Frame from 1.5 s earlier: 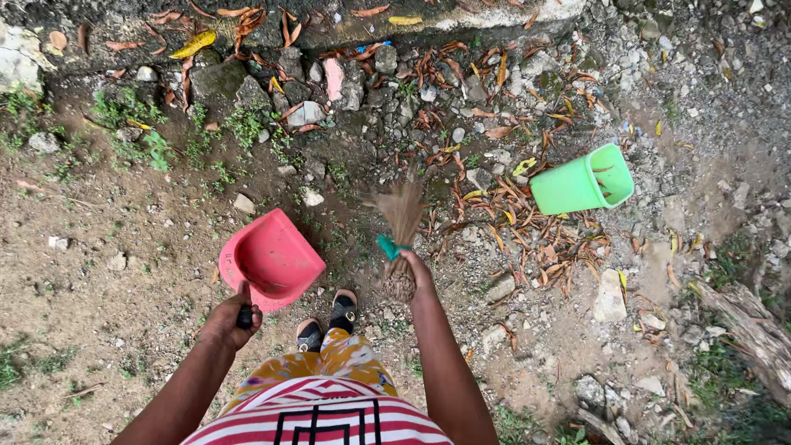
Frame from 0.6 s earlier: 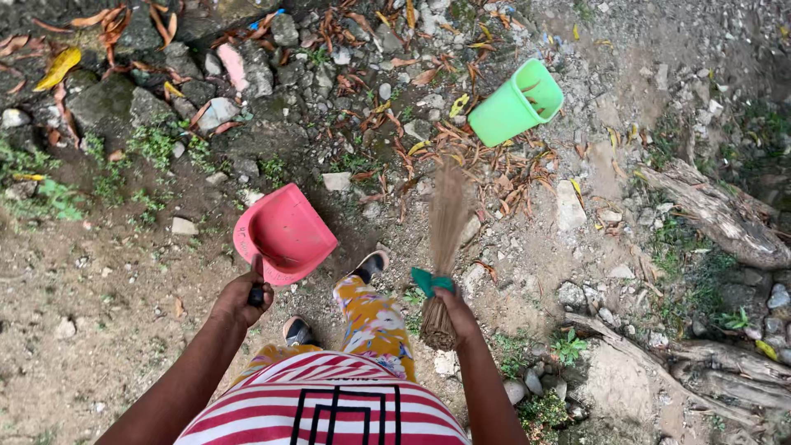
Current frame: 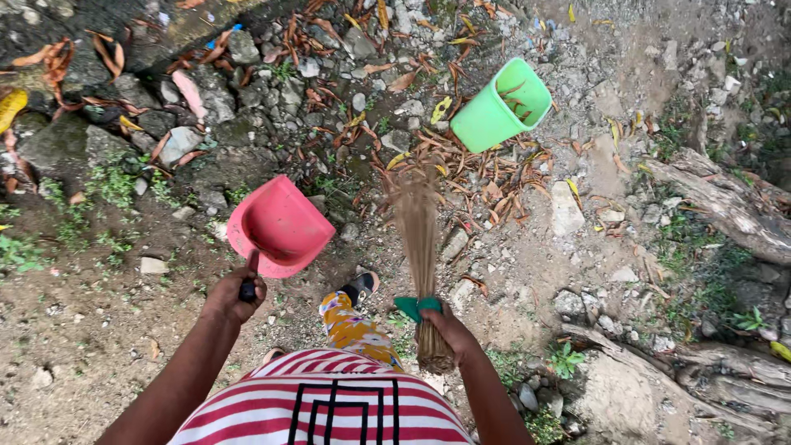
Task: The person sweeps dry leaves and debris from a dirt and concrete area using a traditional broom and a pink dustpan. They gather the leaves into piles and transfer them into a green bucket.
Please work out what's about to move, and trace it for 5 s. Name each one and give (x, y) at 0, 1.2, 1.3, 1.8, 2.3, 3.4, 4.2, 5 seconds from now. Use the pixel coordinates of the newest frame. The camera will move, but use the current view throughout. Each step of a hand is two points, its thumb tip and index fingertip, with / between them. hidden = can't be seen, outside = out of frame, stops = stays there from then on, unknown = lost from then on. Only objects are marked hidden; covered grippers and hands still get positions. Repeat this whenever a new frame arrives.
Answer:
pink dustpan with black handle: (279, 227) (282, 158) (276, 156) (258, 146) (278, 119) (304, 107) (355, 115) (403, 132)
stick broom with green binding: (423, 266) (367, 168) (364, 162) (336, 133) (333, 89) (400, 146) (454, 180) (497, 199)
left hand: (253, 273)/(255, 261) (260, 187)/(259, 186) (254, 183)/(252, 183) (245, 169)/(243, 169) (257, 151)/(260, 149) (286, 128)/(283, 126) (332, 136)/(332, 130) (389, 147)/(385, 142)
right hand: (425, 314)/(431, 305) (395, 199)/(381, 206) (386, 182)/(377, 190) (359, 151)/(354, 166) (340, 113)/(338, 122) (402, 158)/(391, 170) (439, 206)/(431, 212) (498, 219)/(484, 222)

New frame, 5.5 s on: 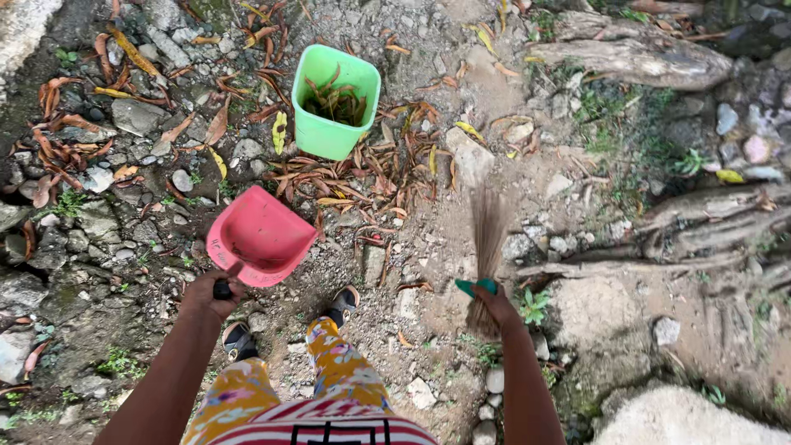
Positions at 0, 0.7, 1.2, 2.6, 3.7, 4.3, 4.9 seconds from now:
pink dustpan with black handle: (261, 237) (285, 213) (287, 238) (272, 249) (261, 255) (241, 265) (204, 260)
stick broom with green binding: (486, 260) (479, 217) (419, 230) (361, 246) (381, 240) (317, 307) (308, 353)
left hand: (227, 270)/(240, 264) (280, 230)/(278, 229) (266, 262)/(264, 261) (242, 261)/(242, 261) (233, 276)/(233, 276) (239, 299)/(237, 300) (152, 371)/(157, 374)
right hand: (469, 283)/(489, 276) (493, 264)/(498, 241) (454, 282)/(452, 252) (394, 304)/(396, 270) (366, 286)/(393, 262) (340, 384)/(357, 332) outside/(358, 397)

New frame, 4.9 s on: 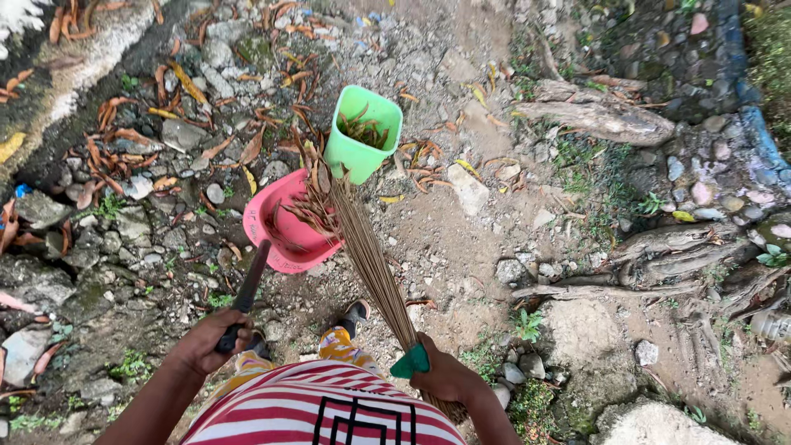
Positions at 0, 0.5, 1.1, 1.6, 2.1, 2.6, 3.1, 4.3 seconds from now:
pink dustpan with black handle: (292, 222) (331, 117) (373, 71) (369, 52) (295, 181) (276, 266) (269, 264) (269, 264)
stick broom with green binding: (384, 290) (433, 252) (451, 239) (460, 242) (456, 245) (385, 222) (326, 192) (345, 214)
left hand: (243, 312)/(245, 316) (280, 276)/(272, 242) (339, 227)/(310, 188) (336, 215)/(324, 184) (273, 277)/(272, 278) (269, 288)/(271, 292) (280, 268)/(279, 270) (289, 261)/(291, 263)
right hand: (412, 381)/(422, 330) (442, 359)/(464, 306) (446, 315)/(470, 274) (458, 318)/(481, 281) (442, 285)/(465, 270) (415, 264)/(416, 237) (365, 228)/(359, 200) (370, 250)/(370, 224)

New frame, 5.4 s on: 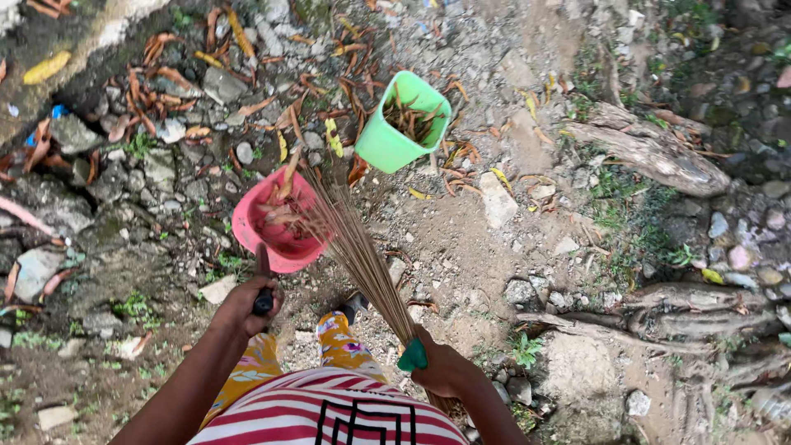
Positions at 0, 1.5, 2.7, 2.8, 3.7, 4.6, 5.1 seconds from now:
pink dustpan with black handle: (283, 221) (499, 88) (579, 35) (574, 39) (547, 143) (543, 158) (523, 203)
stick broom with green binding: (374, 287) (536, 295) (577, 175) (590, 181) (661, 203) (643, 102) (635, 133)
left hand: (271, 279)/(273, 281) (449, 209)/(438, 197) (546, 107)/(534, 103) (543, 104)/(533, 102) (539, 162)/(535, 165) (541, 190)/(537, 193) (526, 223)/(524, 224)
right hand: (414, 376)/(422, 323) (523, 367)/(546, 333) (601, 200)/(591, 212) (616, 208)/(602, 215) (687, 234)/(679, 228) (652, 141)/(652, 125) (683, 162)/(661, 139)

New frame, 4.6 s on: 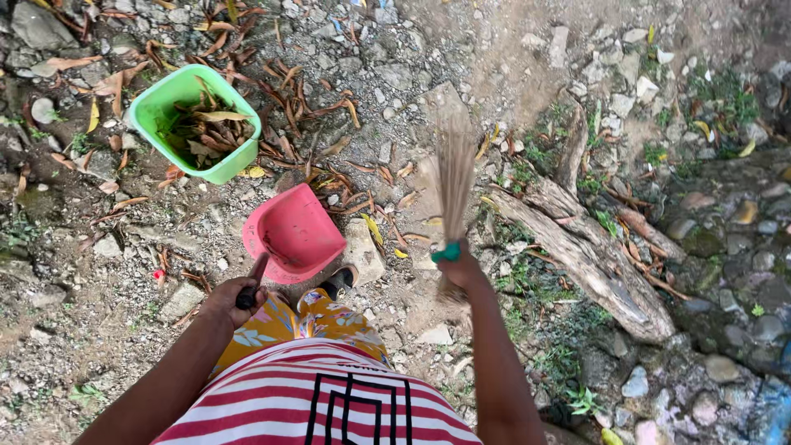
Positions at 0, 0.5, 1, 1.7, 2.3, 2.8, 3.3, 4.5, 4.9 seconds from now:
pink dustpan with black handle: (293, 235) (233, 286) (220, 295) (213, 301) (205, 305) (204, 304) (200, 308) (207, 326) (66, 345)
stick broom with green binding: (454, 204) (380, 249) (314, 290) (336, 324) (326, 307) (259, 306) (328, 337) (280, 350) (234, 363)
left hand: (254, 279)/(258, 279) (218, 316)/(219, 315) (220, 314)/(222, 315) (220, 315)/(223, 316) (207, 324)/(211, 324) (207, 323)/(209, 323) (207, 325)/(210, 323) (202, 383)/(204, 380) outside
right hand: (438, 264)/(465, 240) (416, 319)/(421, 270) (354, 357)/(358, 309) (368, 398)/(381, 359) (355, 368)/(366, 331) (283, 373)/(300, 320) (337, 407)/(357, 362) (334, 422)/(338, 353) (337, 443)/(319, 364)

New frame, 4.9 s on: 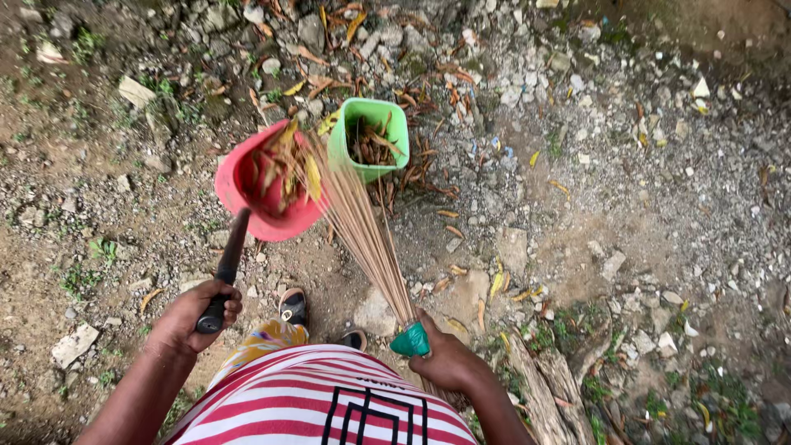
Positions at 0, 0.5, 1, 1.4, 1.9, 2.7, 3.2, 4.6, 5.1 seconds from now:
pink dustpan with black handle: (272, 180) (352, 87) (373, 95) (400, 91) (404, 111) outside (368, 10) (462, 51) (481, 75)
stick broom with green binding: (379, 262) (437, 253) (453, 272) (457, 273) (502, 278) (504, 137) (451, 91) (567, 138) (549, 189)
green plastic bucket: (368, 140) (368, 140) (368, 140) (368, 140) (368, 140) (368, 140) (368, 140) (508, 142) (519, 178)
left hand: (228, 288)/(229, 290) (316, 243)/(301, 214) (343, 243)/(315, 204) (357, 253)/(331, 211) (357, 252)/(343, 221) (351, 119)/(345, 118) (343, 116)/(336, 116) (431, 125)/(424, 128) (452, 133)/(441, 137)
right hand: (413, 364)/(425, 306) (435, 348)/(466, 302) (448, 370)/(479, 328) (456, 369)/(482, 324) (497, 370)/(524, 331) (480, 195)/(474, 196) (432, 128)/(432, 133) (522, 157)/(524, 159) (522, 187)/(519, 187)

